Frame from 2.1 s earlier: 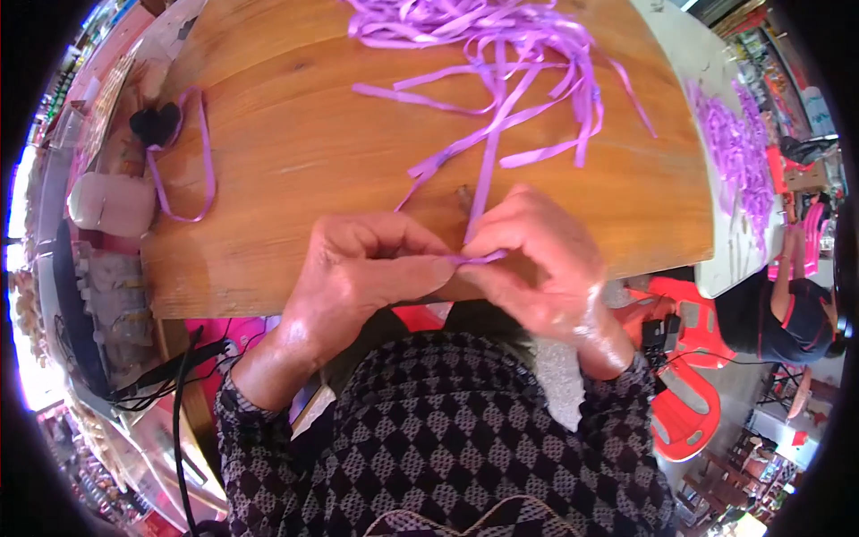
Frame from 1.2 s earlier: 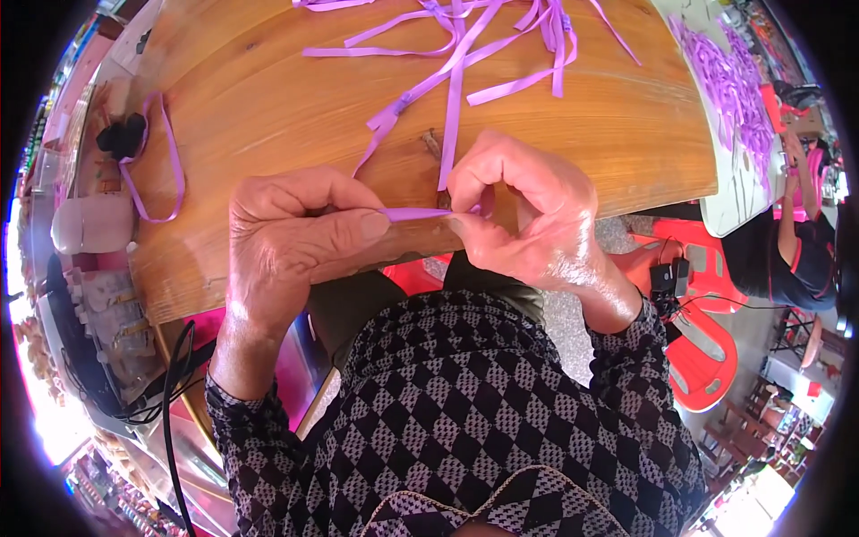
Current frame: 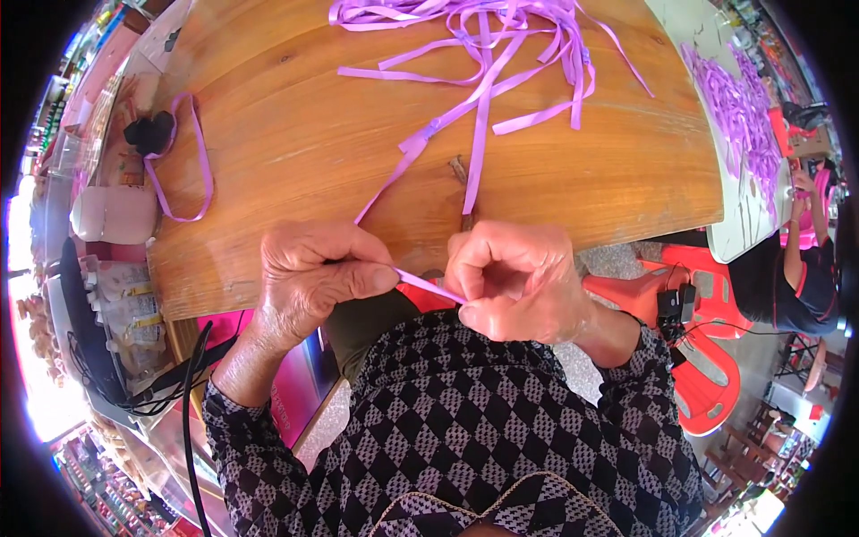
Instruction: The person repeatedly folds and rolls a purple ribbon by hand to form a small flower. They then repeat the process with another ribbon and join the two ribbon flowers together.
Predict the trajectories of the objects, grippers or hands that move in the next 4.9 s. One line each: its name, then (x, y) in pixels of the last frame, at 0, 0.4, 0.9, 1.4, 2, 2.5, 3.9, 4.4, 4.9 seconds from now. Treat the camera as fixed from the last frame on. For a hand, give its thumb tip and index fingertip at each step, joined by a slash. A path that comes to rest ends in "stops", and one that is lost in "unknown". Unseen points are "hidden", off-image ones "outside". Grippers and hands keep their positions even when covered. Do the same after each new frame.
purple ribbon with a small bead: (409, 278) (317, 238) (316, 141) (421, 128) (376, 156) (403, 180) (407, 212) (401, 217) (418, 225)
left hand: (395, 273)/(383, 265) (257, 214)/(276, 202) (162, 153)/(177, 141) (304, 156)/(277, 91) (379, 182)/(391, 171) (381, 188)/(401, 201) (379, 217)/(386, 207) (384, 211)/(384, 218) (397, 220)/(402, 227)
right hand: (468, 310)/(484, 296) (460, 158)/(450, 119) (538, 98)/(532, 88) (492, 124)/(484, 103) (415, 176)/(392, 138) (416, 187)/(403, 162) (424, 217)/(421, 206) (430, 211)/(413, 192) (444, 215)/(432, 208)

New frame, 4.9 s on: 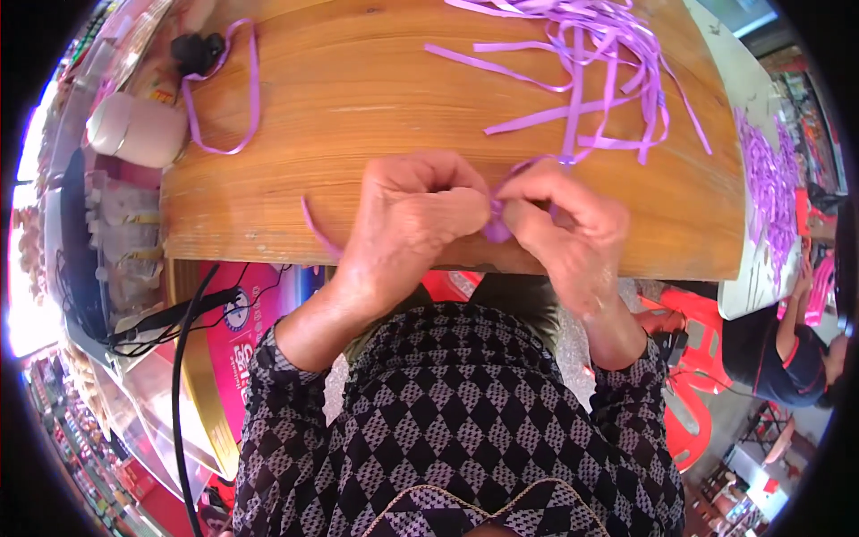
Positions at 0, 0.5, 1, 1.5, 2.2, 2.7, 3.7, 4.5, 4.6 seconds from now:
purple ribbon with a small bead: (497, 215) (501, 186) (499, 197) (503, 214) (518, 208) (512, 209) (487, 136) (426, 121) (426, 122)
left hand: (482, 205)/(483, 213) (477, 200)/(477, 206) (494, 192)/(478, 208) (484, 209)/(480, 220) (489, 216)/(494, 222) (484, 212)/(479, 226) (524, 196)/(528, 174) (526, 233)/(517, 226) (525, 234)/(517, 225)
right hand: (519, 212)/(512, 202) (523, 220)/(521, 199) (544, 199)/(542, 187) (535, 210)/(534, 201) (548, 202)/(540, 188) (554, 196)/(537, 180) (536, 200)/(531, 191) (541, 225)/(538, 202) (540, 225)/(538, 205)

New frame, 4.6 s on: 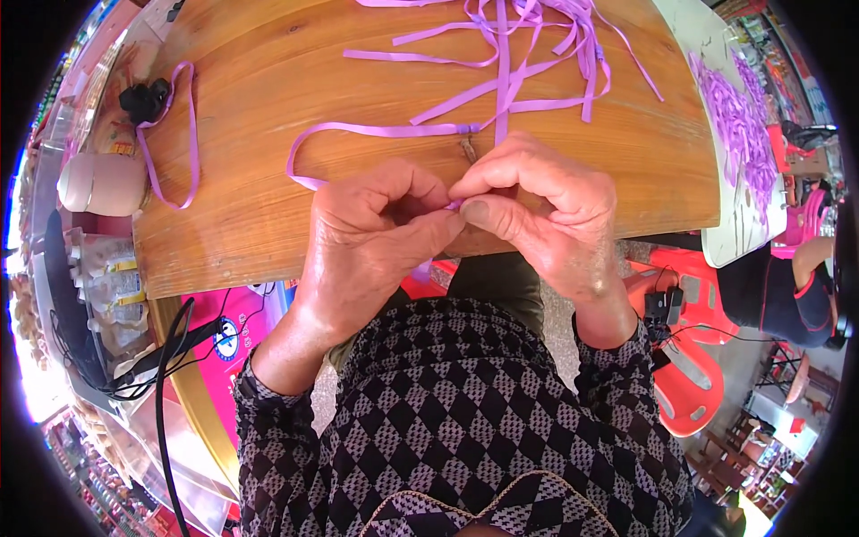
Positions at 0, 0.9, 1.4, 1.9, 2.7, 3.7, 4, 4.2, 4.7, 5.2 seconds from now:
purple ribbon with a small bead: (336, 129) (303, 136) (397, 162) (409, 174) (414, 248) (413, 215) (412, 206) (421, 208) (426, 215) (427, 201)
left hand: (457, 218)/(449, 210) (339, 220)/(344, 217) (449, 186)/(434, 118) (367, 178)/(362, 187) (422, 177)/(437, 196) (425, 218)/(415, 197) (410, 204)/(401, 193) (406, 192)/(395, 193) (408, 213)/(425, 231) (413, 192)/(422, 206)
right hand: (471, 206)/(462, 185) (503, 162)/(501, 145) (451, 155)/(440, 144) (539, 166)/(542, 155) (455, 240)/(442, 223) (443, 196)/(431, 185) (425, 219)/(422, 175) (427, 226)/(429, 170) (447, 221)/(443, 188) (447, 230)/(454, 195)

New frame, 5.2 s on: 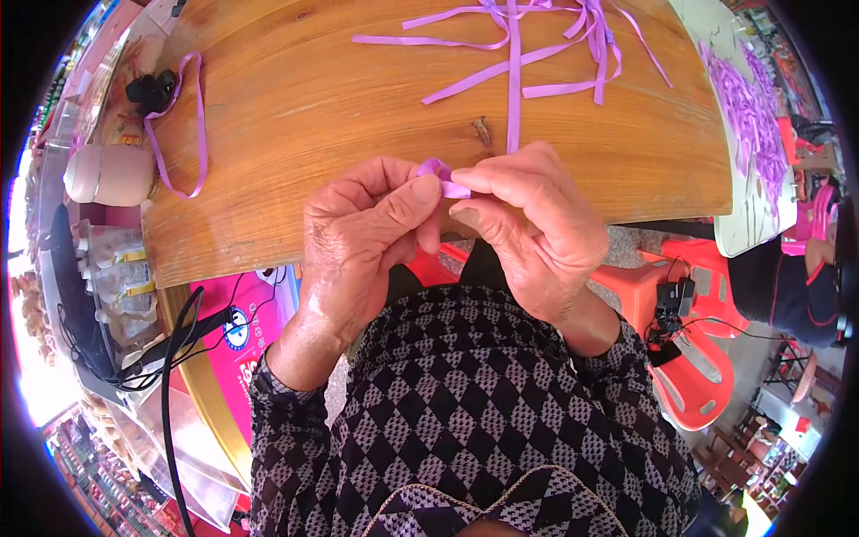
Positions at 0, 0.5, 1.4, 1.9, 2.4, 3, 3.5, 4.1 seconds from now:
purple ribbon with a small bead: (440, 179) (442, 193) (460, 198) (466, 216) (476, 206) stops
left hand: (426, 170)/(435, 185) (414, 185)/(429, 176) (385, 198)/(378, 160) (454, 228)/(455, 188) (456, 201)/(465, 201) (472, 211)/(473, 209) (471, 212)/(472, 205) (466, 203)/(469, 201)
right hand: (461, 209)/(468, 172) (475, 197)/(473, 182) (498, 210)/(503, 215) (496, 216)/(507, 214) (503, 199)/(511, 197) (497, 219)/(501, 199) (496, 220)/(498, 193) (493, 232)/(500, 192)

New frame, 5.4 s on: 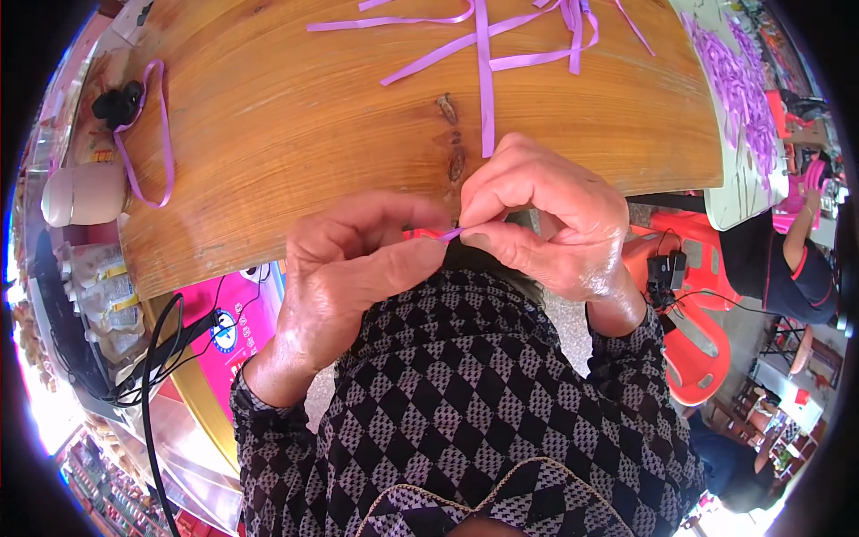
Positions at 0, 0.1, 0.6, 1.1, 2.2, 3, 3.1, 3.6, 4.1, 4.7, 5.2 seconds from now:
purple ribbon with a small bead: (450, 235) (453, 235) (453, 221) (451, 219) (452, 220) (453, 234) (459, 238) (452, 292) (397, 232) (363, 265) (290, 118)
left hand: (429, 241)/(431, 229) (441, 235)/(441, 222) (440, 229)/(438, 220) (438, 229)/(436, 220) (439, 232)/(439, 224) (433, 243)/(434, 237) (436, 243)/(438, 239) (441, 293)/(436, 292) (376, 225)/(382, 249) (313, 209)/(328, 231) (251, 150)/(294, 171)
right hand: (469, 234)/(479, 214) (464, 239)/(473, 217) (462, 238)/(466, 204) (470, 224)/(470, 199) (470, 221)/(467, 200) (451, 265)/(462, 230) (444, 270)/(458, 230) (466, 309)/(479, 287) (603, 212)/(580, 156) (756, 354)/(702, 99) (728, 256)/(663, 110)

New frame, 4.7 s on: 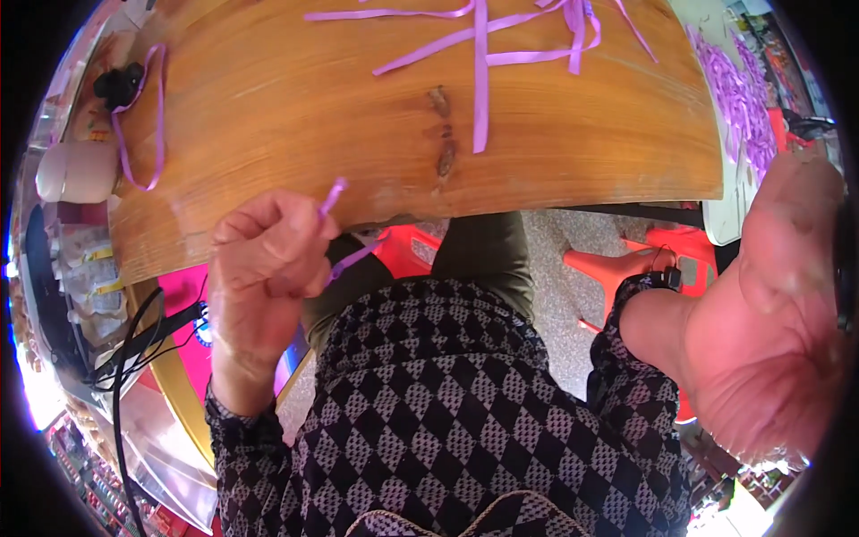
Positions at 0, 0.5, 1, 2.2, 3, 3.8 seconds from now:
purple ribbon with a small bead: (342, 262) (271, 99) (444, 215) (444, 292) (416, 184) (448, 149)
left hand: (294, 201)/(309, 225) (231, 131)/(270, 152) (425, 198)/(430, 217) (419, 269)/(408, 271) (372, 205)/(385, 200) (291, 187)/(290, 194)
right hand: (777, 361)/(706, 58) (736, 260)/(665, 105) (456, 234)/(470, 192) (469, 286)/(513, 273) (641, 121)/(626, 108) (597, 156)/(605, 131)

